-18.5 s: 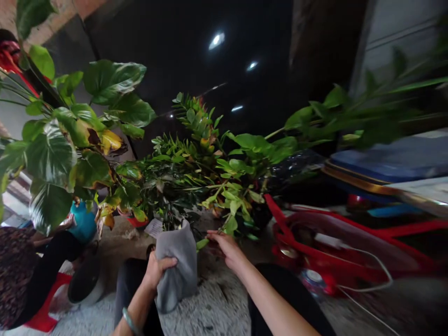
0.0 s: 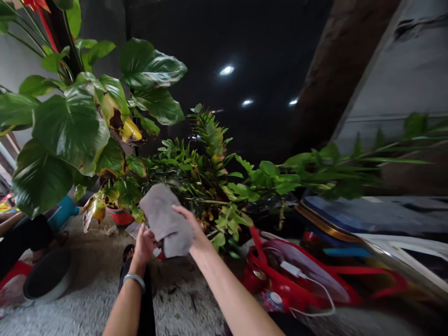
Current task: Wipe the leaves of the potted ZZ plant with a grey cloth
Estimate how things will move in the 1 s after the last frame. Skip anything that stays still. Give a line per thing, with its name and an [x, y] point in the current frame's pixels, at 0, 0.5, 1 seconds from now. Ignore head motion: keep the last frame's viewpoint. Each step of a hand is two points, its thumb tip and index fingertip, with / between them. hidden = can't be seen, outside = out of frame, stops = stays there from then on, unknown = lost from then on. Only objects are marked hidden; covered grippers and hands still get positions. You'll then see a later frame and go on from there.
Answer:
grey cloth: [167, 220] [154, 251] [160, 259]
right hand: [173, 208]/[168, 213] [160, 243]/[164, 228] [154, 251]/[158, 239]

